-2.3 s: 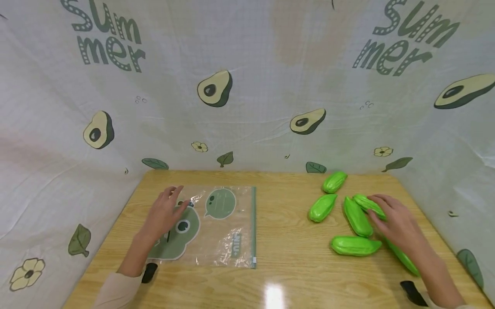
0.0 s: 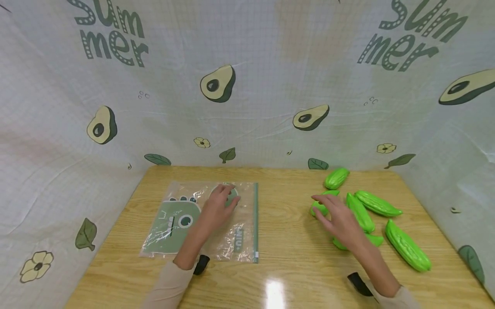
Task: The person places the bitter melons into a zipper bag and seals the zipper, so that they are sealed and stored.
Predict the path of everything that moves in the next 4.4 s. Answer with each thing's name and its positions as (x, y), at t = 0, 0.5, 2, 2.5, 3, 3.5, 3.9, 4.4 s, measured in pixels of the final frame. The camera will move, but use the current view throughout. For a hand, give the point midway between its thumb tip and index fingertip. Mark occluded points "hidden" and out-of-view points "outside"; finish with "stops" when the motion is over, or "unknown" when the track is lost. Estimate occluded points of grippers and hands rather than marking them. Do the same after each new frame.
clear zipper bag with green dinosaur print: (203, 221) (203, 221) (203, 221) (204, 220) (206, 219) (208, 218) (212, 217) (215, 215)
left hand: (238, 194) (247, 198) (258, 218) (255, 217) (255, 218) (257, 219) (260, 218) (263, 216)
right hand: (317, 206) (301, 209) (277, 219) (275, 220) (271, 218) (269, 217) stops

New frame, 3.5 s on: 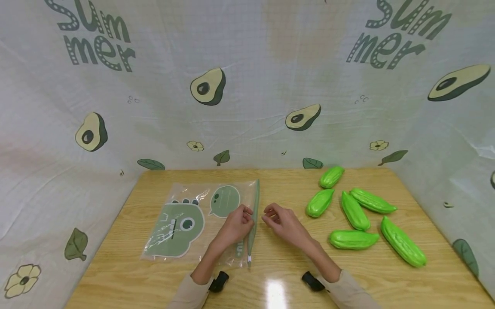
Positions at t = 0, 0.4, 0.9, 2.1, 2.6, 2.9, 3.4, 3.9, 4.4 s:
clear zipper bag with green dinosaur print: (203, 222) (207, 221) (210, 219) (213, 216) (214, 215) (214, 214) (216, 213) stops

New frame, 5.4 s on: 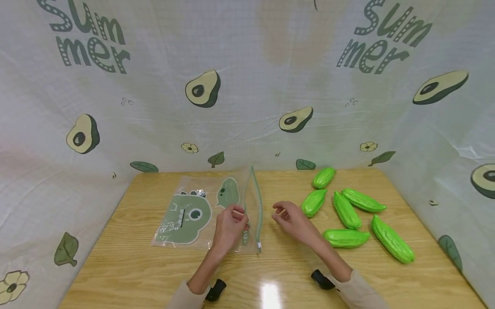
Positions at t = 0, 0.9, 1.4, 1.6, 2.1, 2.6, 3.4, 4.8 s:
green bitter melon: (313, 203) (313, 203) (313, 203) (313, 203) (313, 203) (314, 202) (312, 200) (303, 200)
right hand: (275, 215) (300, 205) (310, 202) (312, 203) (313, 204) (311, 204) (314, 204) (309, 205)

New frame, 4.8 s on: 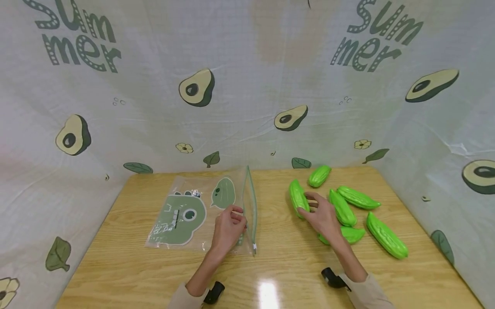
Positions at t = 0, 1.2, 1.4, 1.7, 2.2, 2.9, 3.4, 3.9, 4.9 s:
green bitter melon: (299, 198) (282, 196) (278, 197) (272, 199) (263, 202) (259, 206) (259, 206) (257, 207) (251, 204)
right hand: (305, 203) (288, 205) (284, 206) (277, 208) (269, 211) (265, 214) (263, 211) (261, 209) (257, 208)

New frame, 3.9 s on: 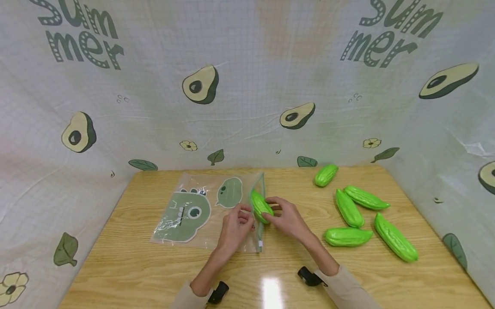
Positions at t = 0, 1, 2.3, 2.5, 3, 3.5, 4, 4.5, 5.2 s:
green bitter melon: (261, 207) (255, 204) (248, 200) (247, 199) (244, 197) (239, 197) (235, 197) stops
right hand: (265, 209) (261, 208) (258, 205) (257, 205) (252, 202) (249, 201) (246, 200) (243, 200) (251, 198)

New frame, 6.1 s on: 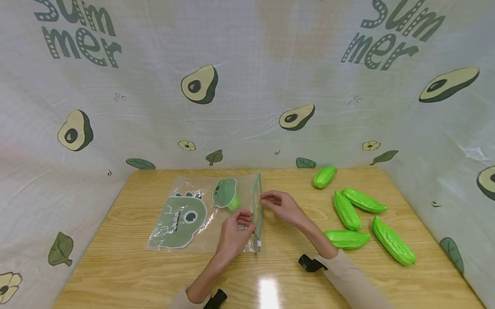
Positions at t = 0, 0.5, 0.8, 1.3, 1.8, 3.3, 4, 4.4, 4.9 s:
right hand: (263, 202) (271, 205) (276, 208) (287, 211) (299, 212) (328, 234) (333, 243) stops

